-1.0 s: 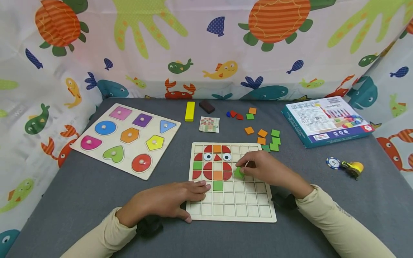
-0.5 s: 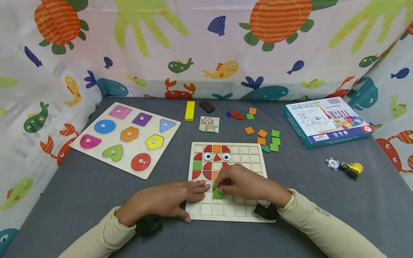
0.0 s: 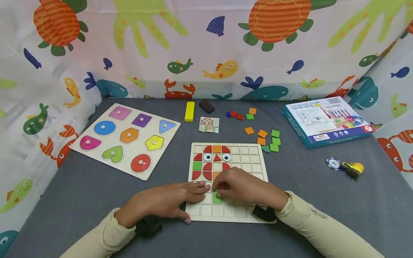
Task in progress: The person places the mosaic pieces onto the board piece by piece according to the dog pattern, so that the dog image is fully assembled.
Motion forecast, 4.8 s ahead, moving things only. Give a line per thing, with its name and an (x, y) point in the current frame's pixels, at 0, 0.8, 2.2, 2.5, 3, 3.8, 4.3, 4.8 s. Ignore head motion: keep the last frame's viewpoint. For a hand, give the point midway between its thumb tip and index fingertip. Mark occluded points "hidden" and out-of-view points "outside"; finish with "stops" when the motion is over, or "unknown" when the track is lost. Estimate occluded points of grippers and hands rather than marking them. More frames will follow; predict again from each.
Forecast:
light green square tile: (274, 148) hidden (278, 152) (275, 153) (252, 167) (218, 205) (218, 211) (218, 210)
right hand: (217, 191) (257, 158) (276, 149) (274, 149) (252, 163) (218, 200) (216, 205) (227, 177)

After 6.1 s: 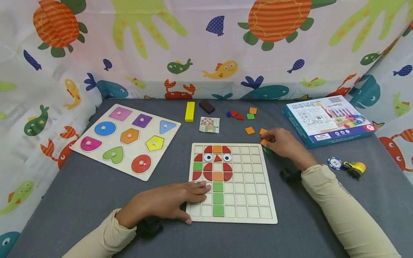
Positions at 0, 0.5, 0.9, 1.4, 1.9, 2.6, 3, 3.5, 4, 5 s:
orange square tile: (264, 142) (267, 144) (248, 157) (231, 181) (228, 188) stops
orange square tile: (263, 132) (263, 132) (263, 132) (263, 132) (263, 132) (263, 132) (263, 132) (263, 132) (264, 136) (236, 164)
right hand: (263, 140) (267, 142) (250, 154) (231, 177) (227, 183) (249, 147) (264, 134) (263, 130) (261, 135) (235, 162)

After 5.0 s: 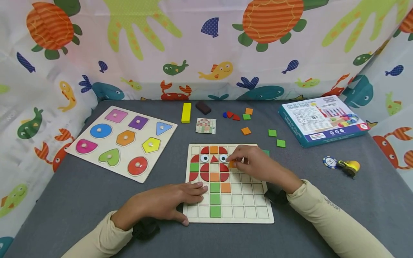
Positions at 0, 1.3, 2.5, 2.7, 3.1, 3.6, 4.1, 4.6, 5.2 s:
orange square tile: (232, 164) (227, 199) stops
red quarter-circle tile: (236, 118) (236, 118) (236, 118) (236, 118) (235, 117) (237, 122) (237, 141) (233, 159) (233, 159)
right hand: (231, 162) (223, 193) (239, 113) (237, 112) (236, 117) (238, 121) (237, 138) (231, 156) (238, 144)

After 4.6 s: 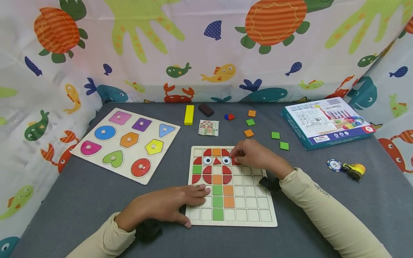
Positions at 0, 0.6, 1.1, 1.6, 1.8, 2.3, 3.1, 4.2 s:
light green square tile: (250, 122) (250, 122) (250, 122) (250, 122) (250, 122) (252, 126) (254, 138) (237, 170)
right hand: (234, 158) (241, 146) (250, 138) (254, 132) (254, 126) (252, 126) (254, 135) (235, 166)

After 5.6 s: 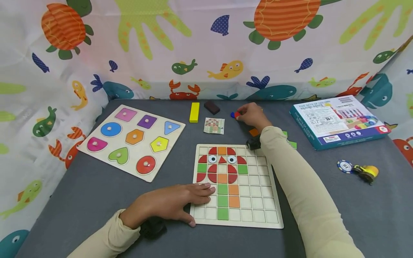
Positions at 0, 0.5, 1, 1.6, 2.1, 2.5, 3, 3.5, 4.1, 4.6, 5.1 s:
red quarter-circle tile: (237, 115) (236, 117) (241, 120) (237, 132) (241, 150) (243, 172) (243, 178) stops
orange square tile: (254, 132) (254, 132) (254, 132) (254, 132) (254, 132) (254, 132) (254, 132) (254, 132) (254, 132) (258, 137) (256, 146)
right hand: (239, 115) (236, 117) (242, 120) (237, 130) (241, 149) (243, 169) (243, 174) (245, 148) (255, 133) (258, 136) (258, 143)

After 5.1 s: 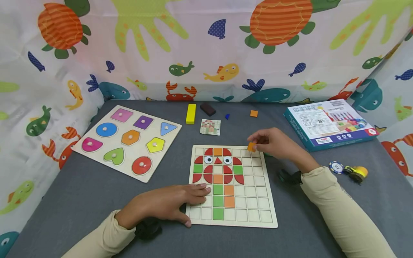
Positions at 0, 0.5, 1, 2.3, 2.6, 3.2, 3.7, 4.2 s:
orange square tile: (252, 147) (241, 180) (240, 190) stops
orange square tile: (254, 113) (254, 113) (254, 113) (254, 113) (254, 114) (252, 116) (251, 124) (244, 138)
right hand: (253, 144) (242, 177) (238, 185) (260, 115) (259, 112) (254, 117) (252, 121) (244, 135)

